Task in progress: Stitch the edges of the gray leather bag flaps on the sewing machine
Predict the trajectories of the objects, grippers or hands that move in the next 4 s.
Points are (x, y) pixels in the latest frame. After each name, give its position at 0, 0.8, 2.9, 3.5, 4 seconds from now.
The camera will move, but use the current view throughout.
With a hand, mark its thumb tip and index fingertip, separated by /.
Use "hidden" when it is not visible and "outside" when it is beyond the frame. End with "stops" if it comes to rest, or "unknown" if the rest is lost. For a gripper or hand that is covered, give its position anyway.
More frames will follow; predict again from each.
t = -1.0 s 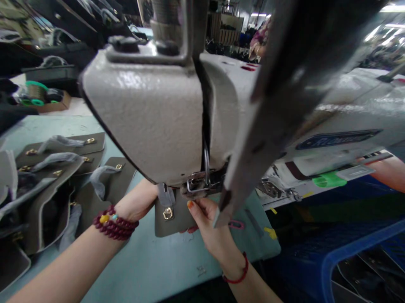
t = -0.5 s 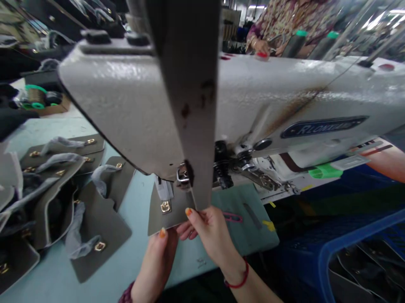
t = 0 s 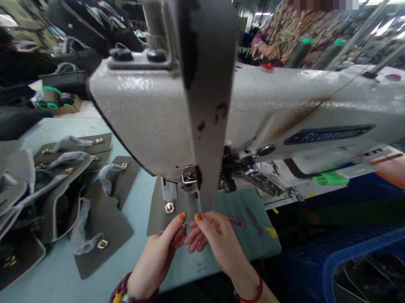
gray leather flap with wrapped handle: (171, 204) (167, 197) (156, 203) (153, 200) (136, 216)
left hand: (185, 214)/(180, 237) (183, 203)/(189, 210) (195, 201)/(203, 207) (169, 210)/(176, 179) (175, 215)/(179, 187)
right hand: (195, 212)/(188, 230) (190, 199)/(188, 213) (201, 207)/(201, 223) (184, 193)/(190, 212) (191, 194)/(195, 211)

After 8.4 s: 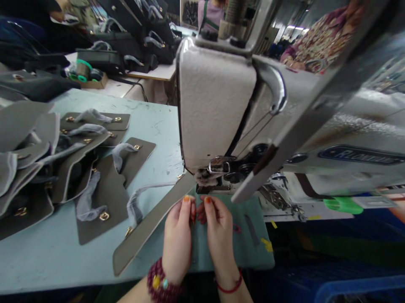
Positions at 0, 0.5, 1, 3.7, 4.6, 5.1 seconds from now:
gray leather flap with wrapped handle: (155, 221) (156, 216) (161, 235) (141, 241) (167, 145) (167, 145)
gray leather flap with wrapped handle: (101, 202) (101, 202) (101, 202) (101, 202) (78, 227) outside
pink thread snips: (237, 228) (237, 228) (237, 228) (221, 224) (229, 225) (229, 225)
right hand: (207, 199)/(198, 203) (188, 187)/(183, 202) (193, 189)/(192, 206) (220, 242)/(215, 222) (170, 239)/(174, 227) (180, 285)/(175, 275)

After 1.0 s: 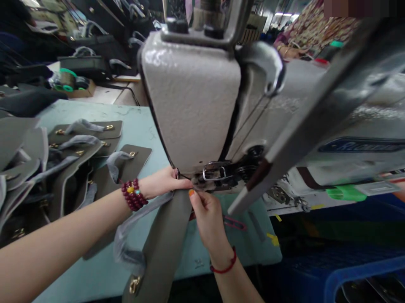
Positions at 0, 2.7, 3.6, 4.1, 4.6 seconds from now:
gray leather flap with wrapped handle: (163, 246) (140, 256) (158, 150) stops
gray leather flap with wrapped handle: (96, 198) (96, 198) (113, 226) outside (167, 260)
pink thread snips: (234, 223) (225, 224) (233, 223) stops
left hand: (199, 187)/(204, 179) (160, 209)/(154, 192) (105, 244)/(111, 238) outside unknown
right hand: (193, 192)/(194, 210) (225, 245)/(218, 223) (175, 245)/(178, 231) (187, 296)/(182, 283) (178, 277)/(171, 284)

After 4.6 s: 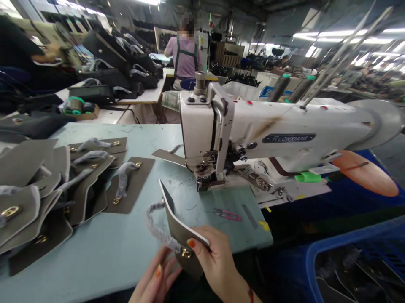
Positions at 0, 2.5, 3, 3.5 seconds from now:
gray leather flap with wrapped handle: (180, 231) (181, 183) (181, 179) (177, 174)
right hand: (190, 240)/(184, 250) (198, 185)/(193, 197) (198, 184)/(190, 194) (194, 196)/(187, 205)

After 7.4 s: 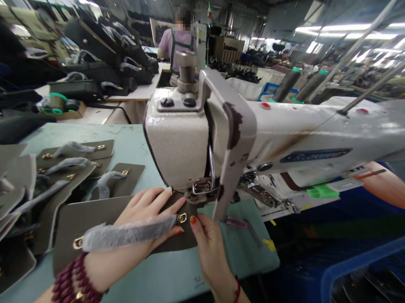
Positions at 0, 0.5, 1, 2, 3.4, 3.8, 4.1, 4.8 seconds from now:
gray leather flap with wrapped handle: (128, 231) (132, 222) (140, 216) (138, 216) (157, 213) (149, 216) (150, 215) (148, 212)
left hand: (178, 222)/(183, 199) (179, 212)/(181, 198) (178, 211)/(174, 201) unknown
right hand: (192, 216)/(185, 228) (193, 207)/(185, 220) (197, 211)/(188, 225) (193, 215)/(187, 233) (191, 198)/(192, 221) (197, 201)/(191, 220) (193, 204)/(189, 219) (193, 200)/(188, 217)

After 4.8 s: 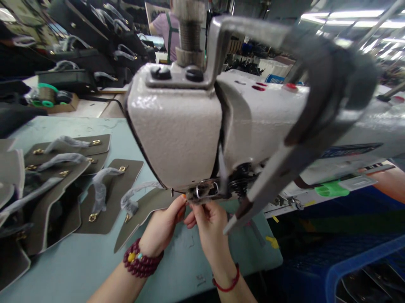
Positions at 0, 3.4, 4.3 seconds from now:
gray leather flap with wrapped handle: (147, 212) (186, 268) (184, 247)
left hand: (186, 194)/(180, 213) (184, 232)/(188, 212) (182, 222)/(186, 204)
right hand: (194, 199)/(190, 217) (198, 247)/(191, 264) (197, 216)/(196, 234)

